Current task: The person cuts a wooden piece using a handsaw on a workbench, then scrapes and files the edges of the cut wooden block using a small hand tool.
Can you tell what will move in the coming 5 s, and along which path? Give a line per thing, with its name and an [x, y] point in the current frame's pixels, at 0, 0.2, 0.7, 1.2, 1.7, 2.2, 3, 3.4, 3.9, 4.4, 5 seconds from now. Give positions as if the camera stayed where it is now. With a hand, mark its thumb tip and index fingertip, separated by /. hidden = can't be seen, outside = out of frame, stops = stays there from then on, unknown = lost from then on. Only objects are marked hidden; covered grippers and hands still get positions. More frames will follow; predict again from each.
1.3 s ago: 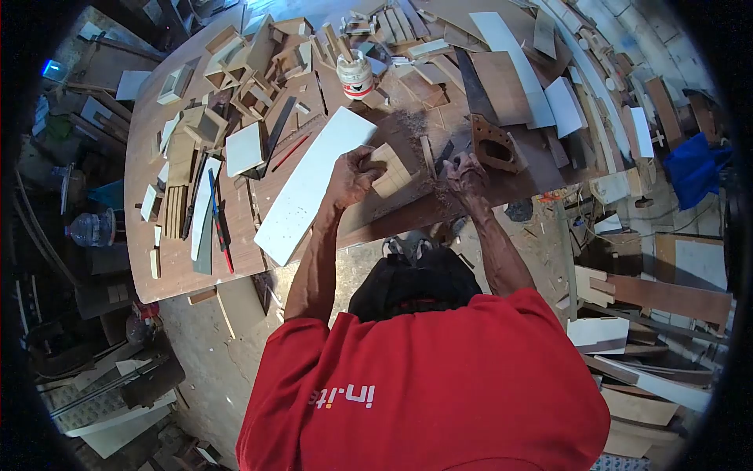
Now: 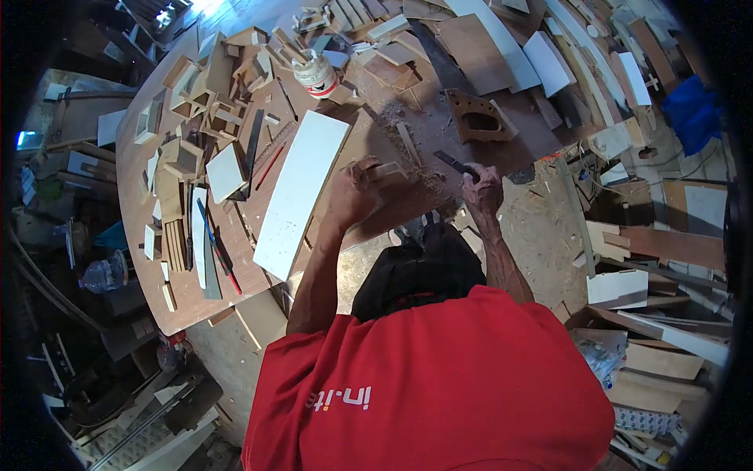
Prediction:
small wooden block with white face: [384, 175] [396, 186] [394, 196] [404, 193] [405, 189] stops
flat dark metal file: [454, 164] [456, 165] [450, 168] [415, 181] [412, 174] [415, 181] stops
left hand: [380, 182]/[379, 165] [389, 194]/[390, 176] [400, 214]/[398, 196] [402, 198]/[403, 186] [399, 189]/[395, 179] stops
right hand: [468, 176]/[469, 167] [470, 178]/[472, 171] [460, 180]/[462, 174] [424, 193]/[423, 182] [420, 190]/[419, 179] [417, 199]/[415, 179] [422, 188]/[423, 190] [421, 191]/[419, 172] [420, 208]/[417, 174] stops

